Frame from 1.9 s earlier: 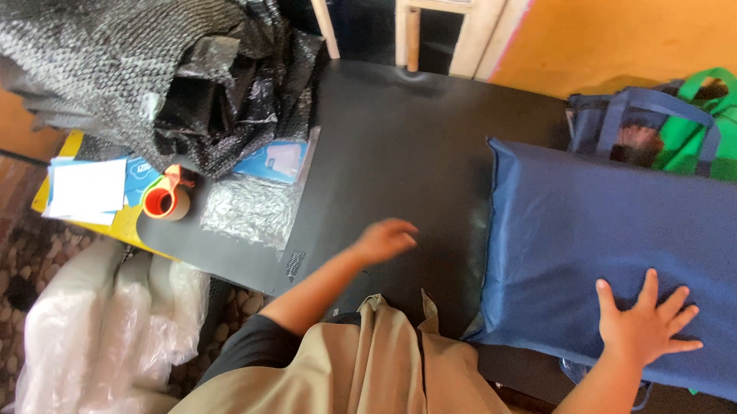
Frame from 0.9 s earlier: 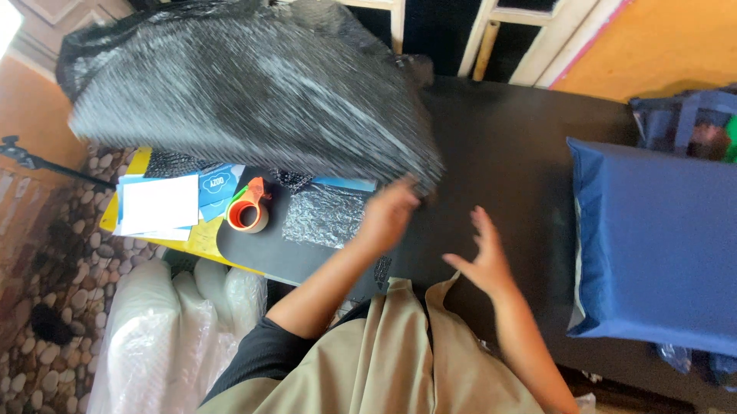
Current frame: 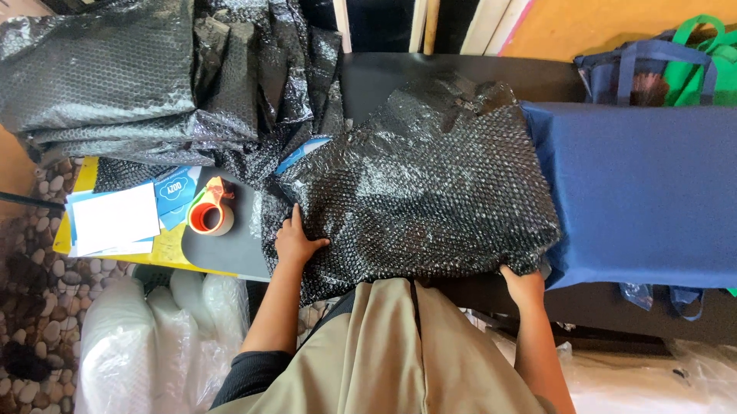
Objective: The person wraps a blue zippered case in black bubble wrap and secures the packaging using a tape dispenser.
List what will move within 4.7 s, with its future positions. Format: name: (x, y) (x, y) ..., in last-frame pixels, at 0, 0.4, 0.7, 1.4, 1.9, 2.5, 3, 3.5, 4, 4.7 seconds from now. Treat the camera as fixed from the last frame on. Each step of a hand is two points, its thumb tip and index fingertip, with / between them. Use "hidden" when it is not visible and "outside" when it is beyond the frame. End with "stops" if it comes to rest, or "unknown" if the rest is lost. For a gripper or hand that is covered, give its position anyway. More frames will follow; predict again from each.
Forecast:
black bubble wrap sheet: (415, 195) (409, 192) (403, 197) (396, 198) (430, 173) (431, 210) (324, 139) (300, 187) (308, 234) (353, 220)
left hand: (328, 241)/(296, 206) (293, 215)/(282, 206) (267, 222)/(266, 225) (380, 235)/(385, 226) (358, 241)/(343, 202) (384, 186)/(347, 178) (167, 113)/(132, 105) (94, 206)/outside (154, 266)/(99, 286) (267, 196)/(261, 194)
right hand: (500, 268)/(521, 264) (487, 255)/(514, 258) (501, 252)/(499, 238) (394, 257)/(401, 237) (514, 221)/(506, 212) (517, 267)/(512, 257) (508, 236)/(506, 224) (517, 197)/(510, 187) (491, 243)/(507, 253) (526, 240)/(551, 230)

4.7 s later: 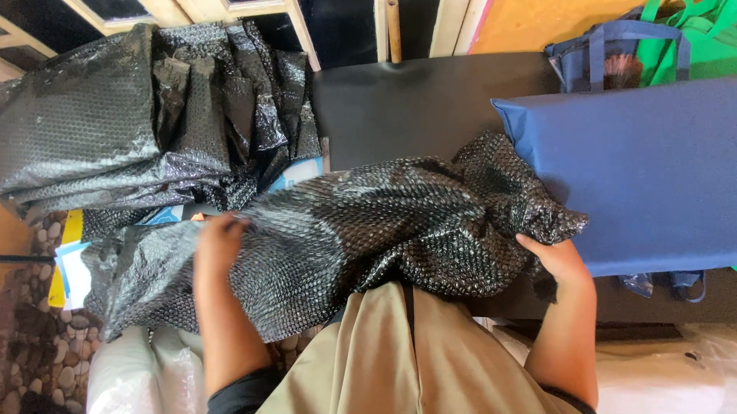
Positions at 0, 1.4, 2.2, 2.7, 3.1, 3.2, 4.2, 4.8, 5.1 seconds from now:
blue zippered case: (639, 178) (639, 178) (656, 163) (566, 191) (560, 195) (560, 194) (371, 213) (451, 191) (598, 192)
black bubble wrap sheet: (334, 236) (320, 183) (332, 210) (324, 222) (323, 224) (323, 224) (229, 265) (294, 251) (335, 237)
left hand: (247, 221)/(242, 219) (294, 233)/(275, 210) (367, 272)/(358, 255) (373, 265)/(361, 253) (393, 233)/(388, 230) (423, 229)/(402, 220) (283, 277)/(257, 278) (362, 260)/(339, 250) (462, 234)/(444, 223)
right hand: (516, 235)/(541, 220) (482, 209)/(500, 227) (583, 179)/(595, 201) (427, 212)/(439, 223) (632, 188)/(648, 180) (715, 213)/outside (530, 185)/(537, 181) (637, 184)/(653, 189) unknown

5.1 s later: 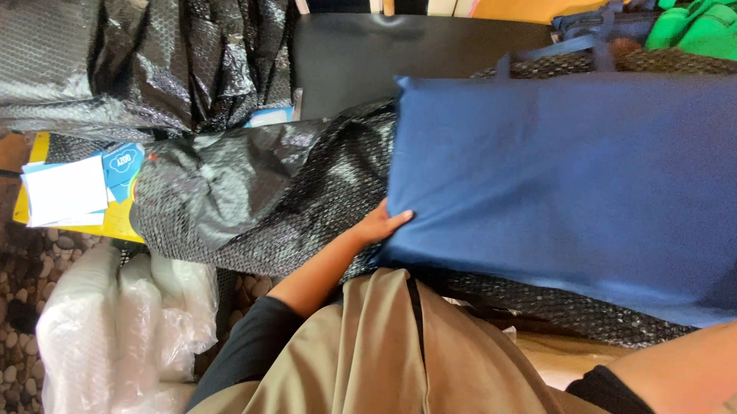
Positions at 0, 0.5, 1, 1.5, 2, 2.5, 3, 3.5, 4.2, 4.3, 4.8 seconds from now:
blue zippered case: (576, 190) (564, 206) (564, 206) (564, 206) (564, 206) (564, 206) (570, 195) (435, 169) (406, 176) (410, 178) (412, 172)
black bubble wrap sheet: (289, 195) (345, 188) (308, 189) (275, 125) (286, 124) (215, 145) stops
left hand: (414, 211)/(402, 198) (306, 218)/(296, 201) (209, 178)/(205, 172) (187, 19)/outside (219, 176)/(210, 143) (388, 200)/(383, 181) (435, 220)/(418, 190) (283, 194)/(272, 169) (277, 190)/(262, 180) (274, 192)/(262, 181) (255, 190)/(258, 184)

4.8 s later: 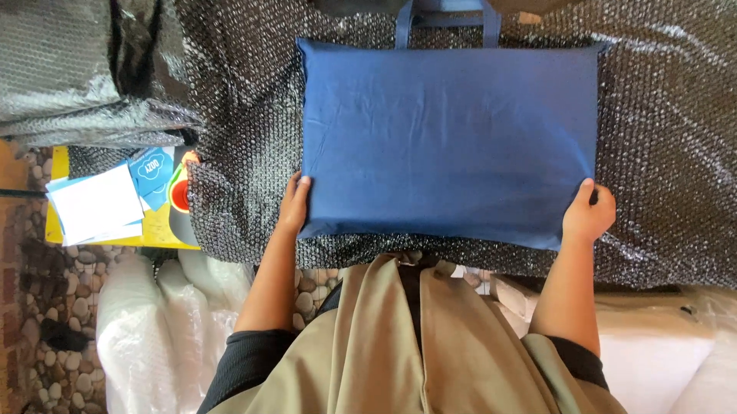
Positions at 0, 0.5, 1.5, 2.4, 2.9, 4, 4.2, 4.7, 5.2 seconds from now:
blue zippered case: (449, 144) (452, 141) (471, 140) stops
black bubble wrap sheet: (259, 138) (259, 138) (258, 148) (246, 140) (327, 141) (328, 146) (332, 143) (327, 137) (347, 135)
left hand: (307, 179)/(303, 173) (332, 250)/(308, 210) (220, 199)/(189, 185) (243, 193)/(233, 182) (386, 202)/(383, 185) (385, 237)/(351, 200) (366, 232)/(326, 200) (288, 189)/(278, 178) (315, 24)/(316, 33)
right hand: (594, 181)/(593, 186) (611, 248)/(595, 235) (374, 194)/(382, 161) (331, 192)/(324, 173) (369, 173)/(390, 134) (348, 205)/(345, 177) (356, 198)/(359, 162) stops

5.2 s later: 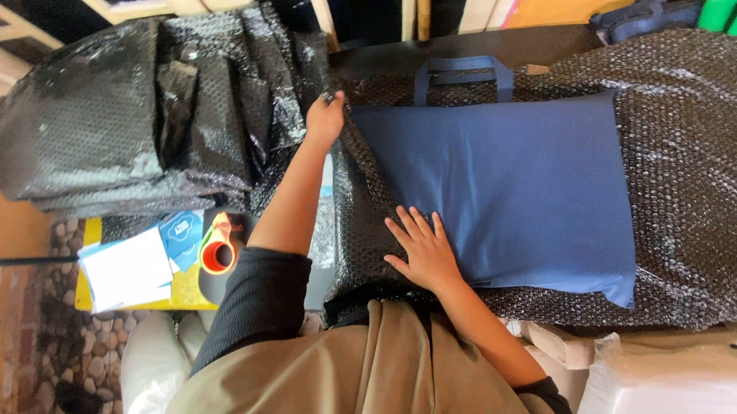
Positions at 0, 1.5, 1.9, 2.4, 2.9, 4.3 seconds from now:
black bubble wrap sheet: (368, 195) (721, 211) outside (726, 207) outside (511, 196)
left hand: (333, 95)/(334, 102) (437, 250)/(405, 200) (453, 235)/(406, 195) (466, 252)/(418, 196) (479, 273)/(458, 210) (405, 219)/(395, 212)
right hand: (385, 257)/(387, 220) (566, 237)/(582, 212) outside outside outside (448, 271)/(462, 262)

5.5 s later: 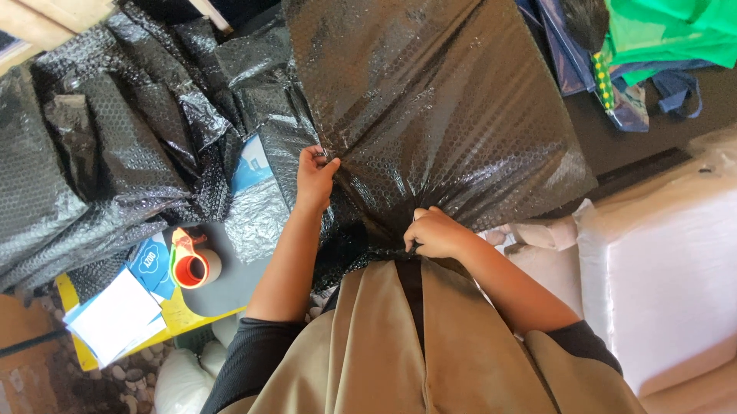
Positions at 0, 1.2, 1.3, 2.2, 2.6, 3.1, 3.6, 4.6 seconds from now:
black bubble wrap sheet: (420, 127) (420, 106) (418, 102) (426, 100) (413, 93) (411, 73) (415, 67) (408, 89)
left hand: (335, 161)/(320, 152) (365, 180)/(351, 146) (365, 178)/(352, 146) (385, 166)/(350, 147) (385, 172)/(349, 146) (386, 162)/(341, 129) (323, 153)/(314, 127) (341, 154)/(318, 121)
right hand: (417, 250)/(409, 250) (546, 170)/(573, 158) (546, 164)/(567, 157) outside outside outside (338, 116)/(332, 115) (318, 129)/(303, 102)

